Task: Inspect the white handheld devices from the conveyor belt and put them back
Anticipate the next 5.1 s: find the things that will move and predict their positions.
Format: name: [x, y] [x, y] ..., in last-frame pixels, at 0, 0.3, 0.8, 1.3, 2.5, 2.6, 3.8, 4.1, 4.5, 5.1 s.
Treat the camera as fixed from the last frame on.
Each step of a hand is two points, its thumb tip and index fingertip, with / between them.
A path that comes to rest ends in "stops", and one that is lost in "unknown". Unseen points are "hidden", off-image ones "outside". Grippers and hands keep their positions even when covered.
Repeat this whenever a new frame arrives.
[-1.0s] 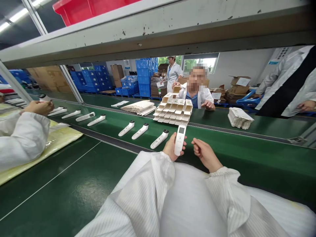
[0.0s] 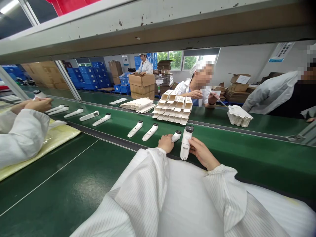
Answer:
white handheld thermometer: [186, 143] [193, 145] [273, 169] stops
white handheld thermometer: [175, 137] [174, 139] [184, 138] [186, 143] [236, 160] stops
white handheld thermometer: [151, 132] [151, 132] [151, 132] [171, 133] [188, 140] [188, 143] [281, 169] stops
white handheld thermometer: [135, 129] [135, 129] [135, 129] [135, 129] [168, 133] [171, 133] [183, 144] [184, 139] [185, 141] [240, 159]
white handheld thermometer: [102, 120] [102, 120] [102, 120] [102, 120] [102, 120] [102, 120] [102, 120] [102, 120] [102, 120] [158, 127]
left hand: [172, 144]/[174, 137] [172, 136]/[177, 134] [183, 136]/[183, 134] [168, 141]/[169, 133] [167, 141]/[167, 133] [169, 137]/[169, 132] [173, 133]/[175, 133] [176, 134]/[177, 134] [175, 133]/[176, 133] [158, 132]/[157, 128]
right hand: [188, 139]/[184, 139] [190, 139]/[189, 142] [186, 141]/[184, 138] [186, 139]/[183, 142] [190, 138]/[186, 138] [189, 139]/[186, 141] [184, 140]/[181, 143] [184, 146]/[183, 142] [188, 144]/[188, 139] [183, 145]/[180, 141]

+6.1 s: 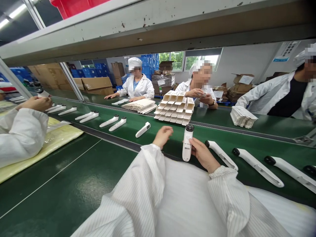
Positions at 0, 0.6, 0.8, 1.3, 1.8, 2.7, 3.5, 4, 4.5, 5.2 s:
white handheld thermometer: [188, 142] [191, 144] [191, 145] [194, 141] [249, 163] stops
white handheld thermometer: [143, 130] [161, 126] [172, 133] [176, 141] [187, 142] [189, 142] [213, 154] stops
white handheld thermometer: [118, 124] [118, 124] [118, 124] [118, 124] [118, 124] [118, 124] [167, 134] [184, 141] [189, 144] [191, 139]
white handheld thermometer: [109, 122] [109, 122] [109, 122] [109, 122] [109, 122] [109, 122] [109, 122] [109, 122] [157, 130] [182, 138]
left hand: [171, 131]/[170, 129] [159, 132]/[160, 131] [174, 133]/[175, 130] [174, 131]/[183, 134] [183, 140]/[185, 134] [178, 136]/[180, 136] [166, 132]/[172, 132] [183, 139]/[183, 137] [154, 137]/[153, 132] [182, 136]/[182, 136]
right hand: [189, 139]/[185, 140] [190, 138]/[185, 140] [191, 138]/[187, 141] [195, 144]/[194, 140] [186, 142]/[183, 140] [191, 143]/[189, 137] [184, 144]/[181, 145] [184, 143]/[182, 139] [190, 139]/[186, 140] [189, 142]/[187, 137]

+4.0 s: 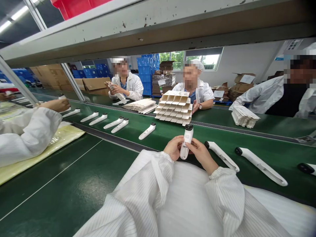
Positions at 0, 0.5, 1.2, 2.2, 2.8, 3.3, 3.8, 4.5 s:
white handheld thermometer: [187, 141] [192, 144] [193, 139] [234, 161] stops
white handheld thermometer: [147, 132] [158, 130] [184, 139] [212, 136] [255, 159] [284, 165] stops
white handheld thermometer: [120, 126] [120, 126] [120, 126] [120, 126] [120, 126] [120, 126] [163, 130] [168, 132]
left hand: [184, 139]/[185, 137] [155, 137]/[154, 132] [184, 136]/[184, 136] [183, 136]/[185, 137] [195, 145]/[196, 148] [164, 126]/[166, 123] [162, 135]/[163, 130] [166, 125]/[173, 131]
right hand: [185, 143]/[184, 139] [192, 139]/[187, 140] [190, 142]/[189, 137] [213, 131]/[207, 134] [247, 149]/[253, 152] [206, 138]/[203, 141] [169, 173]/[167, 176] [169, 141]/[170, 134]

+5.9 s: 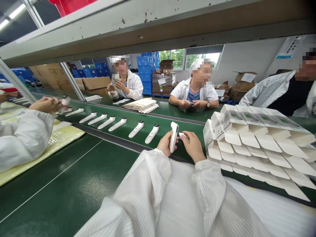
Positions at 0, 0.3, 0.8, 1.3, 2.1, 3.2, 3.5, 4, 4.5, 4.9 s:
white handheld thermometer: [182, 136] [206, 142] [305, 171] stops
white handheld thermometer: [174, 137] [177, 137] [182, 141] [209, 148] [301, 172] stops
white handheld thermometer: [152, 134] [152, 134] [166, 134] [193, 139] [191, 141] [286, 172] stops
white handheld thermometer: [136, 130] [136, 130] [136, 130] [136, 130] [180, 137] [189, 143] [188, 139] [197, 143] [209, 149] [209, 149]
white handheld thermometer: [118, 124] [118, 124] [118, 124] [118, 124] [118, 124] [168, 133] [180, 137] [188, 138] [183, 139] [194, 143]
white handheld thermometer: [107, 122] [107, 122] [107, 122] [107, 122] [107, 122] [107, 122] [107, 122] [146, 136] [169, 135] [180, 136]
left hand: [173, 131]/[177, 134] [173, 132]/[174, 132] [166, 134]/[168, 131] [185, 135]/[185, 133] [174, 132]/[180, 134] [163, 132]/[167, 131] [174, 131]/[179, 134] [158, 132]/[156, 126] [166, 131]/[171, 131] [177, 132]/[178, 130]
right hand: [182, 137]/[181, 134] [179, 134]/[177, 135] [182, 135]/[180, 138] [187, 138]/[185, 136] [189, 142]/[188, 138] [185, 137]/[182, 140] [187, 140]/[185, 135] [185, 133]/[181, 135] [182, 141]/[181, 141] [179, 135]/[178, 132]

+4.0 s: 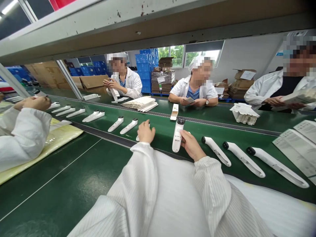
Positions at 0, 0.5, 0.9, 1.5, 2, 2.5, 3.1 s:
white handheld thermometer: [190, 140] [201, 145] stops
white handheld thermometer: [178, 134] [178, 136] [186, 139] [207, 147] stops
white handheld thermometer: [142, 133] [163, 132] [174, 132] [176, 138] hidden hidden [201, 146]
white handheld thermometer: [129, 126] [129, 126] [129, 126] [153, 126] [174, 132] [177, 134] [176, 136]
white handheld thermometer: [116, 124] [116, 124] [116, 124] [116, 124] [116, 124] [143, 128] [166, 133]
left hand: [155, 129]/[153, 123] [162, 128]/[167, 128] [173, 130]/[174, 128] [153, 132]/[153, 128] [175, 129]/[176, 131] [149, 130]/[146, 125] [166, 127]/[171, 129]
right hand: [180, 130]/[177, 132] [178, 138]/[178, 138] [175, 132]/[174, 130] [177, 133]/[174, 136] [177, 132]/[176, 129] [180, 129]/[177, 132] [177, 140]/[177, 137]

